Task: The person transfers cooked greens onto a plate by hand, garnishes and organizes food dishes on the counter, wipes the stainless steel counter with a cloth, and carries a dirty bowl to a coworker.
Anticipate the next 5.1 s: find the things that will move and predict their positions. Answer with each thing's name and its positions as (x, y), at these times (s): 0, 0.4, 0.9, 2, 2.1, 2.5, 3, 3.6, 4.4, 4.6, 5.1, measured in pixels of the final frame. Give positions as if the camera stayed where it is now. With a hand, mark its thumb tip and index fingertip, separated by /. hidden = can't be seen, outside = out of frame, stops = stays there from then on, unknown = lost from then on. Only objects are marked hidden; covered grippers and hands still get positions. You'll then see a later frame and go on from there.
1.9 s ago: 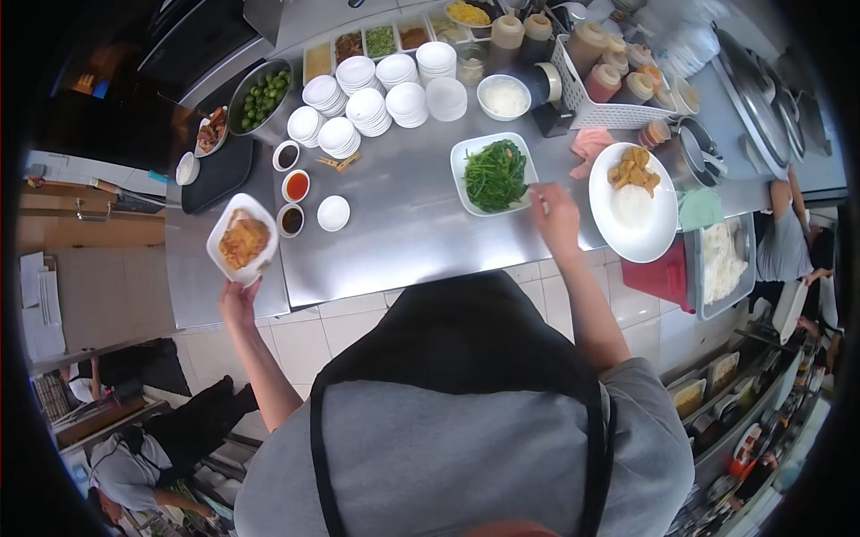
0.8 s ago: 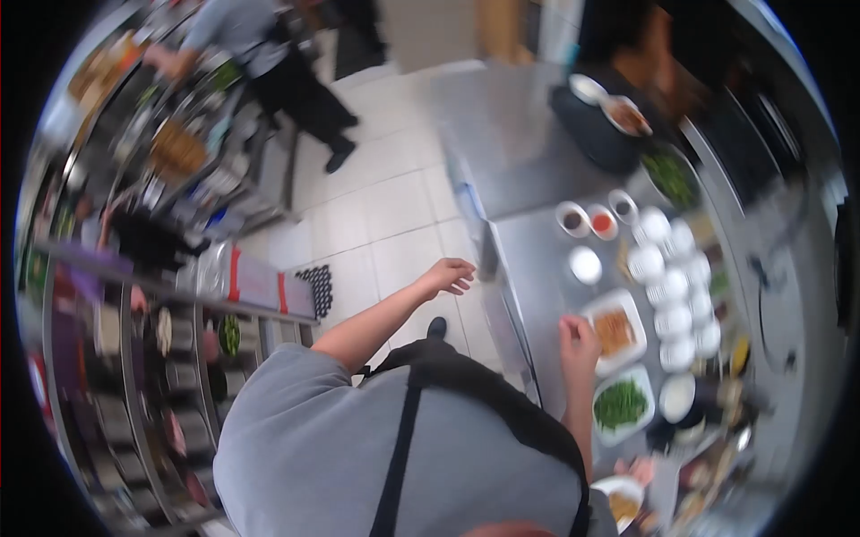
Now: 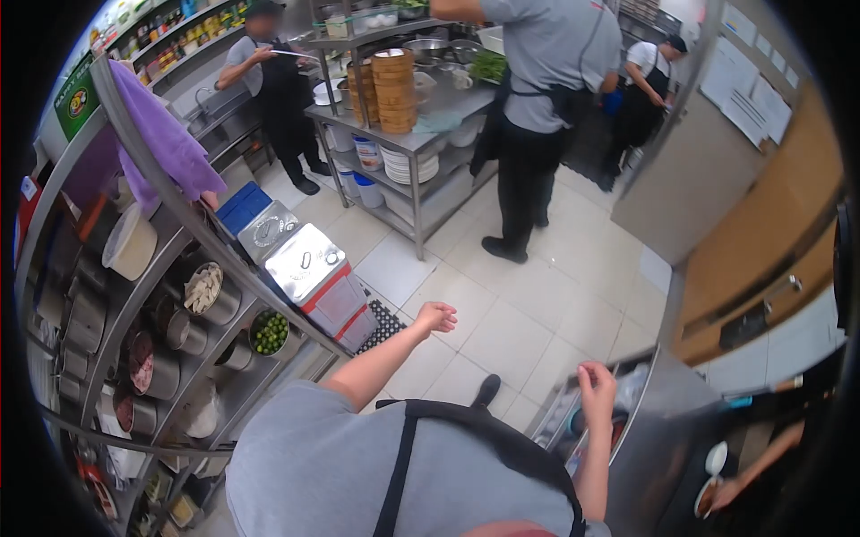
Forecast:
clean white square plate: hidden hidden hidden hidden hidden hidden hidden (403, 256) (430, 482) outside outside
left hand: (449, 311)/(453, 306) (402, 285)/(405, 282) (377, 255)/(381, 252) (406, 192)/(406, 195) (408, 198)/(408, 202) (418, 193)/(419, 199) (448, 238)/(448, 242) (432, 295)/(428, 301) (464, 484)/(453, 493) (501, 536)/outside outside
right hand: (582, 365)/(583, 364) (536, 166)/(537, 165) (432, 46)/(434, 47) (482, 119)/(483, 117) (483, 123)/(484, 121) (489, 123)/(490, 121) (470, 143)/(467, 140) (413, 241)/(403, 243) (375, 484)/(388, 483) outside unknown

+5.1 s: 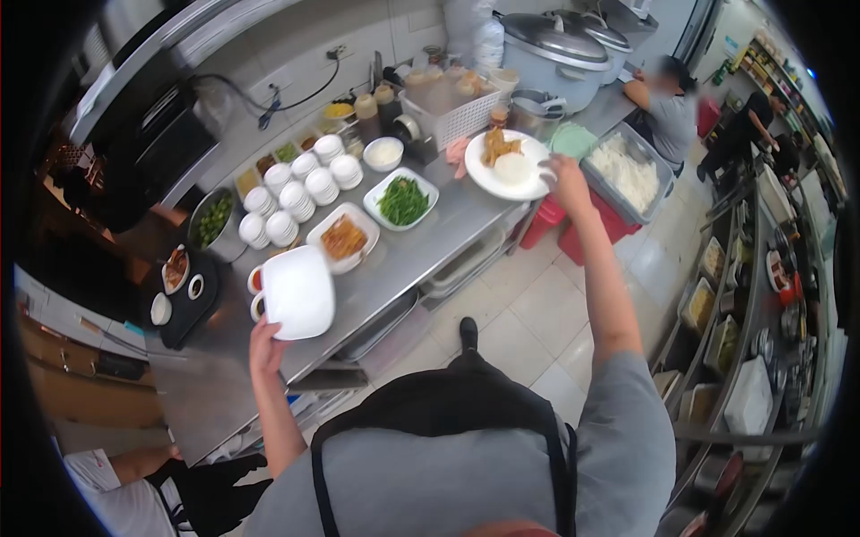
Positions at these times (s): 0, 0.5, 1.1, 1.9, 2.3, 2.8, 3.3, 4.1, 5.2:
clean white square plate: (298, 293) (314, 225) (297, 233) (320, 242) (324, 236) (335, 222) (378, 194) (343, 218) (331, 230)
small metal tongs: hidden hidden (548, 70) (464, 132) (408, 180) (403, 144) (381, 173) hidden (405, 178)
cooked leafy greens: (402, 201) (402, 201) (402, 201) (402, 201) (399, 202) (397, 184) (380, 195) (398, 202) (400, 203)
left hand: (278, 322)/(280, 304) (306, 249)/(299, 239) (291, 259)/(284, 252) (302, 272)/(300, 261) (306, 263)/(304, 254) (315, 243)/(314, 237) (355, 215)/(354, 205) (324, 244)/(324, 234) (316, 256)/(314, 248)
right hand: (545, 175)/(543, 163) (540, 92)/(539, 93) (551, 63)/(552, 60) (405, 185)/(401, 183) (413, 179)/(409, 175) (410, 137)/(406, 132) (390, 161)/(380, 162) (412, 172)/(409, 173) (408, 175)/(405, 170)

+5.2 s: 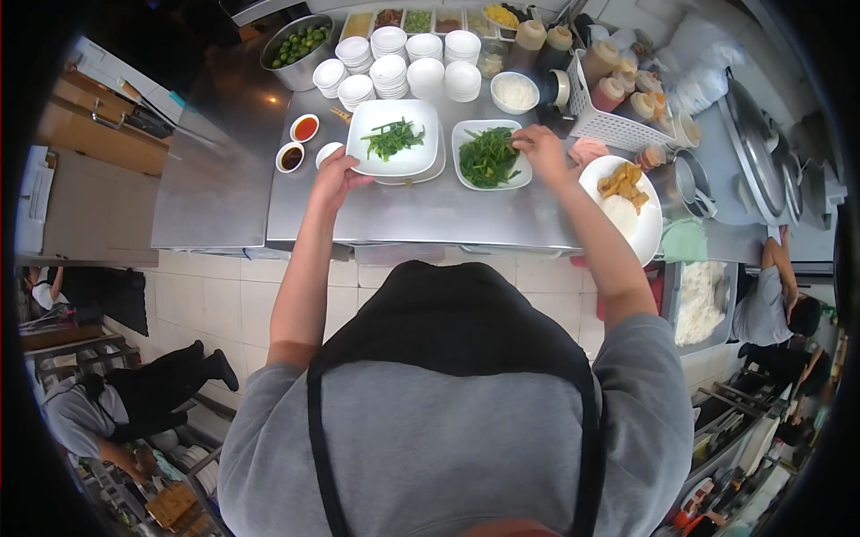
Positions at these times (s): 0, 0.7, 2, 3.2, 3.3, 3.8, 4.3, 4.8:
clean white square plate: (392, 138) (427, 136) (333, 226) (420, 198) stops
small metal tongs: (511, 141) (505, 76) (400, 137) (496, 168) (500, 166) (528, 137) (497, 141) (449, 181)
cooked leafy greens: (488, 157) (482, 93) (342, 228) (423, 200) (423, 200) (494, 151) (482, 152) (424, 202)
left hand: (356, 157)/(363, 144) (390, 149)/(396, 135) (305, 253)/(310, 237) (387, 218)/(389, 198) stops
right hand: (516, 141)/(517, 133) (523, 76)/(521, 64) (417, 146)/(418, 149) (500, 165)/(503, 159) (506, 162)/(508, 156) (538, 139)/(539, 132) (511, 144)/(511, 134) (472, 183)/(470, 170)

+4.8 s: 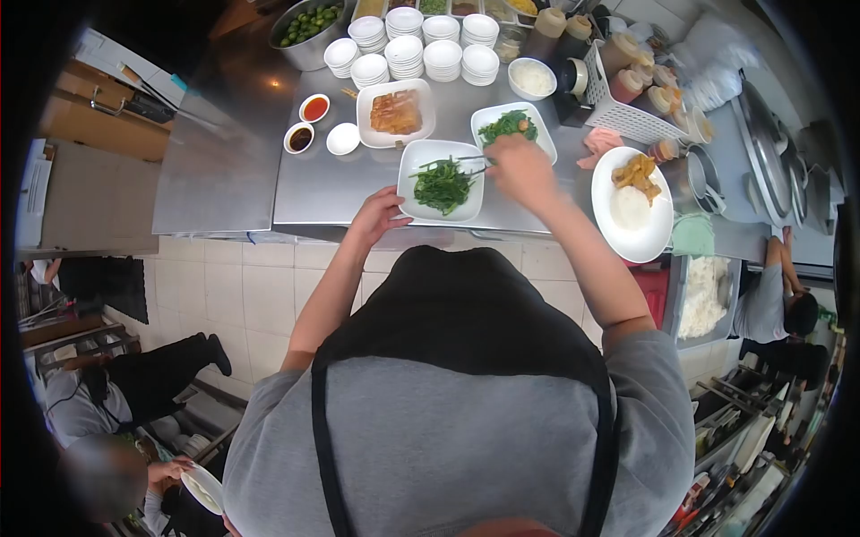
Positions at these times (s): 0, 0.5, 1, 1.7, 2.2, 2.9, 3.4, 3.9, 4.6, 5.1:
small metal tongs: (472, 165) (526, 145) (519, 136) (519, 152) (525, 154) (559, 131) (552, 136) (550, 147) (459, 165) (516, 115)
left hand: (401, 196)/(406, 184) (400, 194)/(406, 187) (401, 195)/(406, 187) (400, 194)/(406, 186) (401, 193)/(407, 186) (401, 193)/(406, 187) (400, 195)/(406, 186) (400, 194)/(406, 186) (399, 194)/(405, 186) (387, 198)/(387, 190)
right hand: (495, 167)/(494, 154) (537, 144)/(546, 144) (530, 129)/(534, 125) (530, 153)/(539, 149) (530, 157)/(532, 149) (569, 136)/(570, 128) (560, 141)/(562, 132) (556, 148)/(558, 141) (470, 168)/(465, 159) (529, 120)/(532, 116)

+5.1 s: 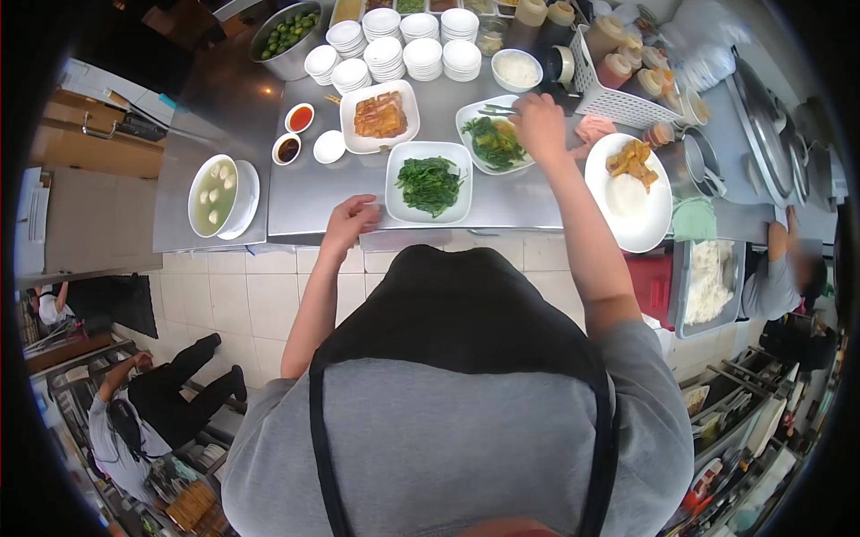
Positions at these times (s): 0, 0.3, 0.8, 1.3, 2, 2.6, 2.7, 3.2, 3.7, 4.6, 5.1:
small metal tongs: (500, 110) (510, 136) (530, 144) (509, 150) (496, 121) (530, 114) (536, 108) (535, 122) (460, 172) (503, 128) (458, 155)
left hand: (375, 204)/(375, 196) (368, 192)/(369, 184) (354, 197)/(358, 191) (354, 196)/(358, 191) (348, 202)/(352, 196) (360, 199)/(365, 195) (361, 199)/(366, 195) (360, 198)/(365, 194) (355, 198)/(360, 195) (348, 196)/(357, 194) (347, 195)/(357, 195)
right hand: (514, 114)/(516, 110) (523, 136)/(522, 130) (545, 144)/(551, 147) (518, 156)/(520, 151) (511, 129)/(507, 124) (540, 120)/(538, 110) (546, 116)/(545, 104) (546, 124)/(545, 112) (476, 170)/(471, 157) (519, 137)/(521, 130) (490, 158)/(485, 150)

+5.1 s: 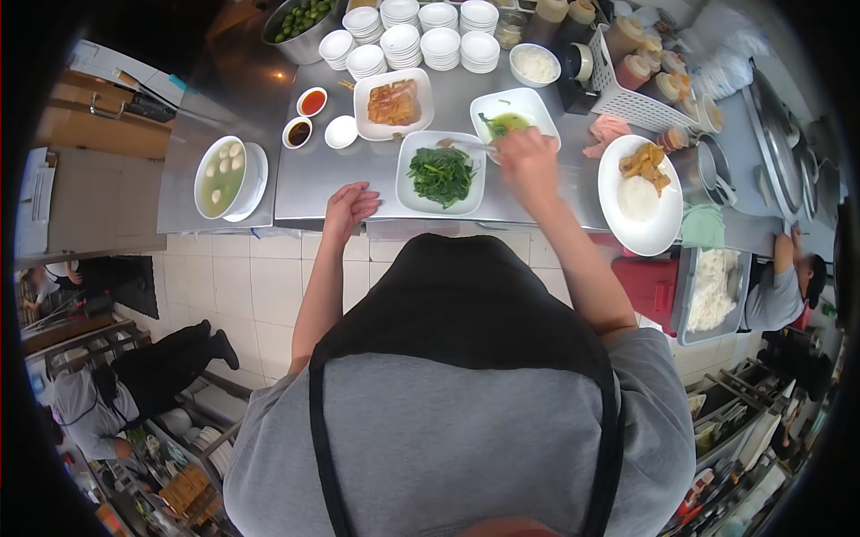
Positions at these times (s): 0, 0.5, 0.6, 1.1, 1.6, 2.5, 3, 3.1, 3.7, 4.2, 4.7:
small metal tongs: (473, 146) (532, 137) (534, 138) (477, 186) (515, 137) (526, 149) (541, 130) (542, 135) (490, 153) (495, 152) (534, 141)
right hand: (505, 151)/(501, 143) (541, 141)/(543, 131) (541, 143)/(541, 133) (497, 189)/(495, 177) (534, 140)/(535, 131) (546, 153)/(547, 147) (555, 136)/(555, 131) (551, 141)/(549, 133) (513, 166)/(506, 146) (507, 164)/(502, 144) (541, 144)/(539, 141)

